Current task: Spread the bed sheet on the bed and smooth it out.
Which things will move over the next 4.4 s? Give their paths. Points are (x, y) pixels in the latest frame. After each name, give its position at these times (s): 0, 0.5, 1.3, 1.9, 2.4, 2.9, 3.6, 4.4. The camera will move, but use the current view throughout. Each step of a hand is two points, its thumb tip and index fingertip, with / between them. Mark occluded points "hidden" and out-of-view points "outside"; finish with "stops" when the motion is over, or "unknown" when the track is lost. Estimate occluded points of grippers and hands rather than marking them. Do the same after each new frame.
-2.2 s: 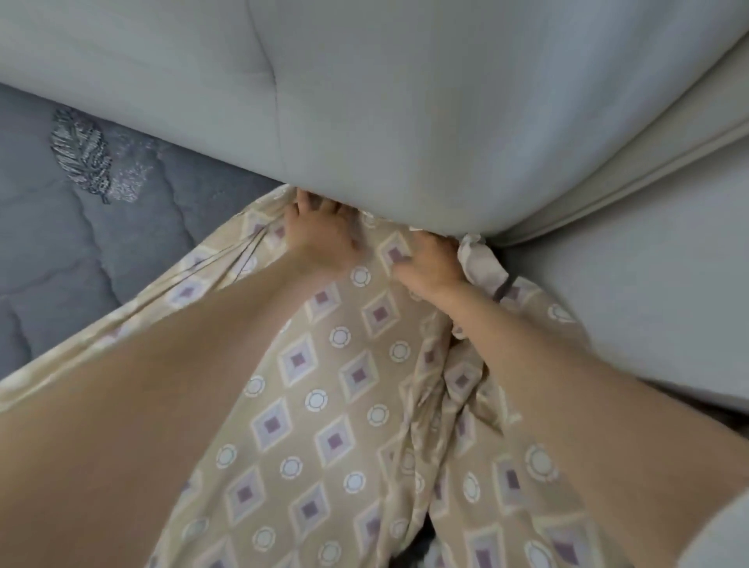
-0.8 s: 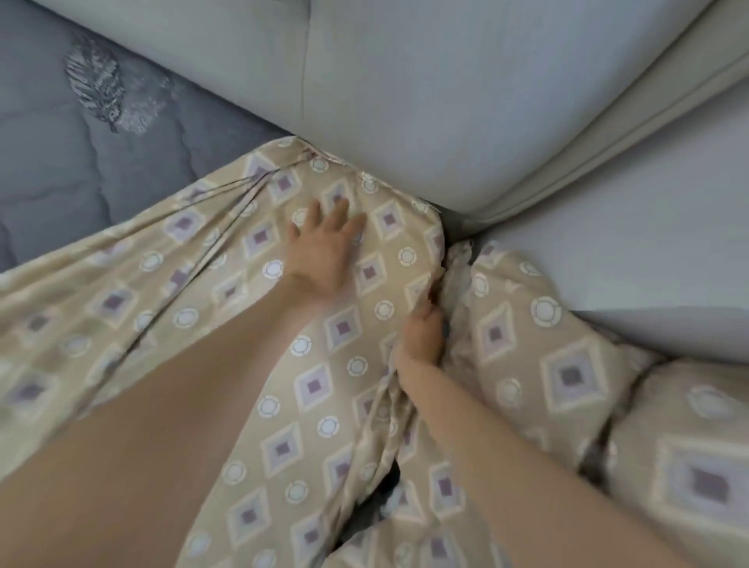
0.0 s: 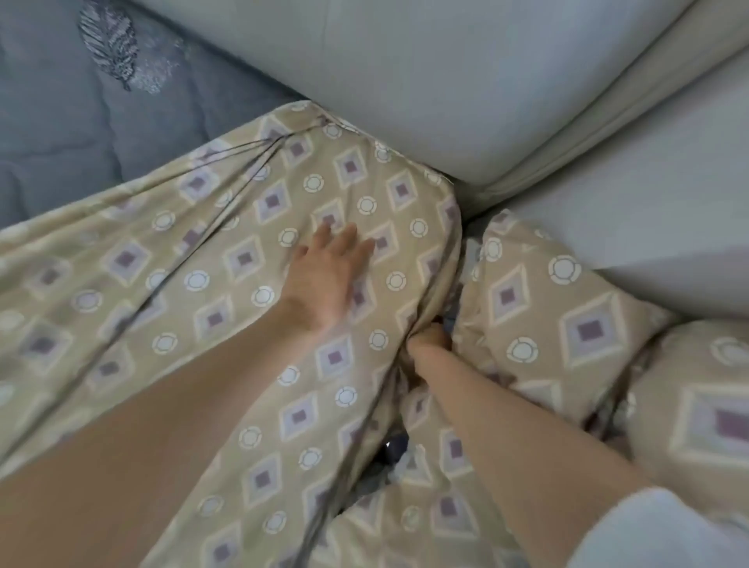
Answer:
beige diamond-patterned bed sheet: (211, 322) (208, 322) outside stops
left hand: (349, 280)/(370, 229) (327, 274)/(340, 232) (114, 355)/(134, 279) unknown
right hand: (416, 331)/(421, 333) (435, 246)/(452, 229) (328, 290)/(329, 243) unknown

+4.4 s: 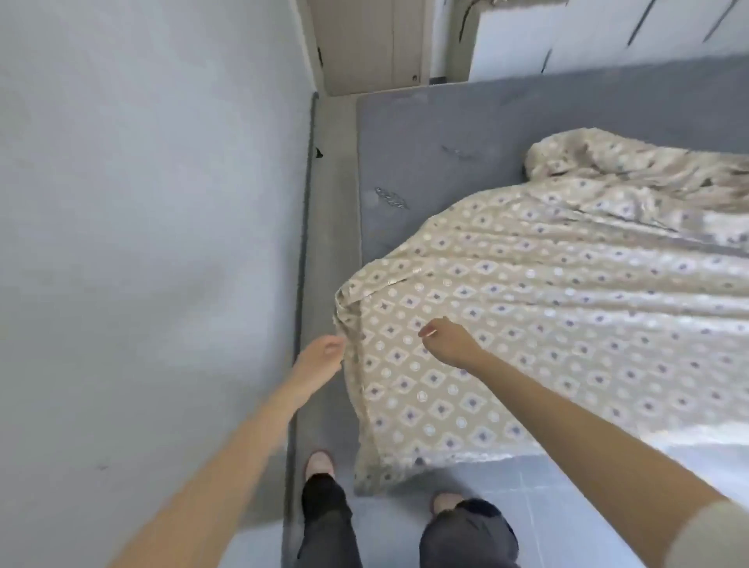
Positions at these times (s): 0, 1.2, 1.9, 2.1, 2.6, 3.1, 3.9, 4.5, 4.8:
beige diamond-patterned bed sheet: (573, 299) (473, 352) (481, 348) (477, 345) (498, 340) (562, 321) (472, 352) stops
left hand: (340, 346)/(349, 339) (372, 416)/(364, 418) (360, 392)/(353, 393) (356, 382)/(350, 383) (348, 393)/(348, 388) (382, 443)/(384, 440) (423, 526)/(422, 526) (463, 481)/(460, 478) (464, 456)/(459, 454)
right hand: (428, 335)/(418, 333) (377, 461)/(376, 472) (363, 440)/(362, 457) (358, 435)/(354, 450) (365, 460)/(363, 458) (472, 515)/(460, 507) (509, 533)/(502, 523) (500, 483)/(496, 483) (495, 459)/(496, 459)

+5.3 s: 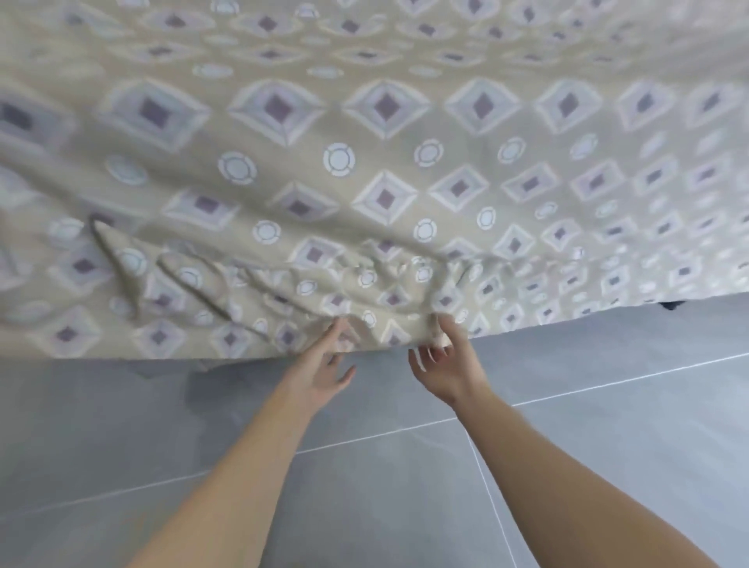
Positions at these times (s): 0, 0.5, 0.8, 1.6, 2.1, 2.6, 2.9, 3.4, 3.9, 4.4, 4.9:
beige diamond-patterned bed sheet: (374, 176) (374, 174) (361, 189) (339, 202) (319, 190) (303, 193) (311, 198) (312, 197) (315, 199) (316, 200) (305, 203)
left hand: (348, 322)/(347, 322) (312, 344)/(294, 363) (299, 350)/(285, 370) (287, 356)/(286, 366) (134, 366)/(129, 371) (38, 349)/(56, 348) (54, 350)/(61, 353) (17, 347)/(27, 351) (17, 356)/(24, 358) (9, 328)/(13, 316) outside
right hand: (429, 318)/(426, 324) (405, 337)/(411, 350) (388, 346)/(395, 358) (371, 354)/(372, 361) (218, 366)/(226, 365) (164, 366)/(172, 373) (179, 373)/(199, 380) (141, 384)/(170, 387) (139, 392)/(156, 404) (133, 402)/(138, 410) (89, 419)/(102, 422)

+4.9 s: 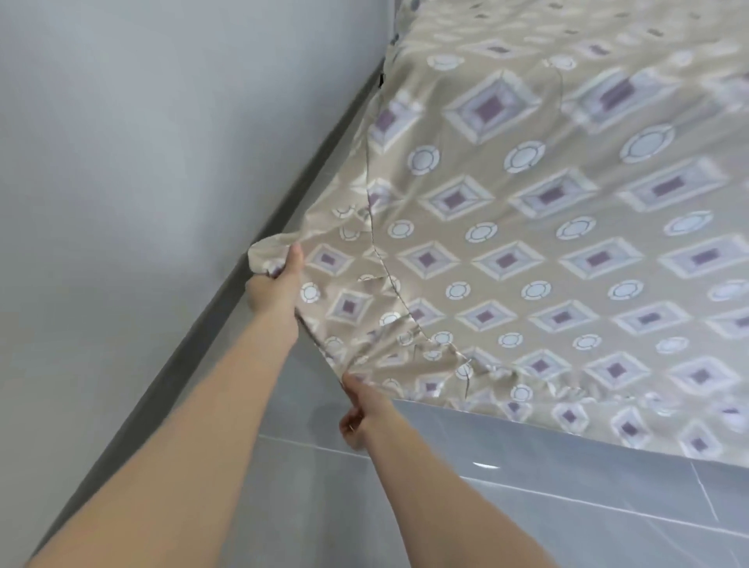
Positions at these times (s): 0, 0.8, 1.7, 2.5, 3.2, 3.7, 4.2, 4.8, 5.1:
beige diamond-patterned bed sheet: (538, 228) (597, 215) outside outside outside outside outside outside outside
left hand: (295, 241)/(290, 268) (332, 287)/(308, 304) (414, 49)/(400, 59) (390, 25)/(391, 43) (477, 20)/(481, 57) (419, 33)/(439, 18) outside/(411, 5) (403, 24)/(415, 37) (411, 12)/(412, 29)
right hand: (333, 378)/(340, 384) (369, 388)/(366, 413) (725, 93)/(710, 45) (678, 89)/(672, 77) (740, 31)/(699, 61) (599, 0)/outside (539, 22)/(534, 8) (530, 38)/(500, 32) (509, 31)/(499, 28)

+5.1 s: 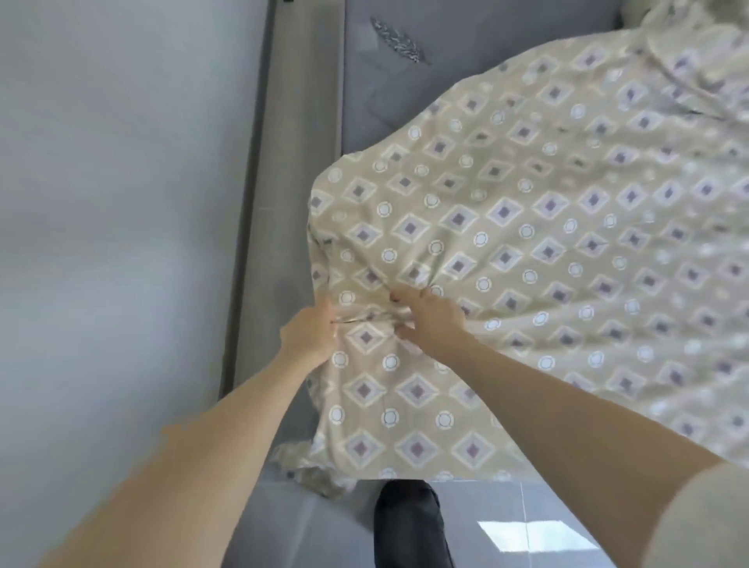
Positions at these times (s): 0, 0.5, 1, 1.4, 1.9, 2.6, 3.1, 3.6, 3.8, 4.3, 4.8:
beige diamond-patterned bed sheet: (538, 258) (535, 224) (516, 199) (493, 172) (527, 174) (613, 225) stops
left hand: (325, 319)/(327, 308) (336, 232)/(309, 195) (335, 190)/(322, 192) (318, 135)/(315, 139) (334, 142)/(332, 126) outside unknown
right hand: (397, 324)/(393, 293) (416, 232)/(417, 185) (401, 186)/(399, 179) (391, 152)/(385, 145) (405, 157)/(404, 121) outside unknown

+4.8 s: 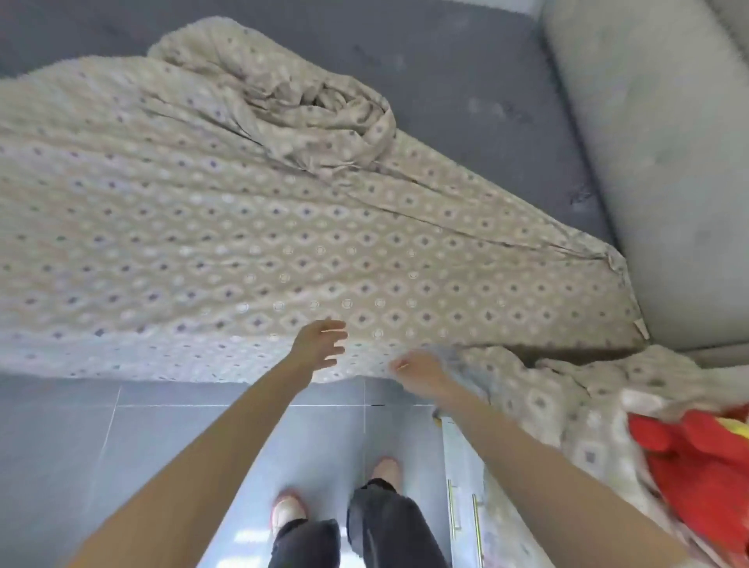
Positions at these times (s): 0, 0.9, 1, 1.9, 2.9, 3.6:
beige diamond-patterned bed sheet: (281, 234) (281, 234) (281, 234) (378, 320) (375, 317) (344, 325)
left hand: (343, 335)/(347, 327) (381, 381)/(382, 383) (381, 377)/(381, 378) (376, 376)/(372, 384) (375, 375)/(373, 380) (333, 381)/(332, 384)
right hand: (402, 371)/(393, 380) (393, 384)/(392, 385) (399, 380)/(398, 382) (404, 377)/(406, 381) (402, 378)/(405, 382) (353, 379)/(357, 381)

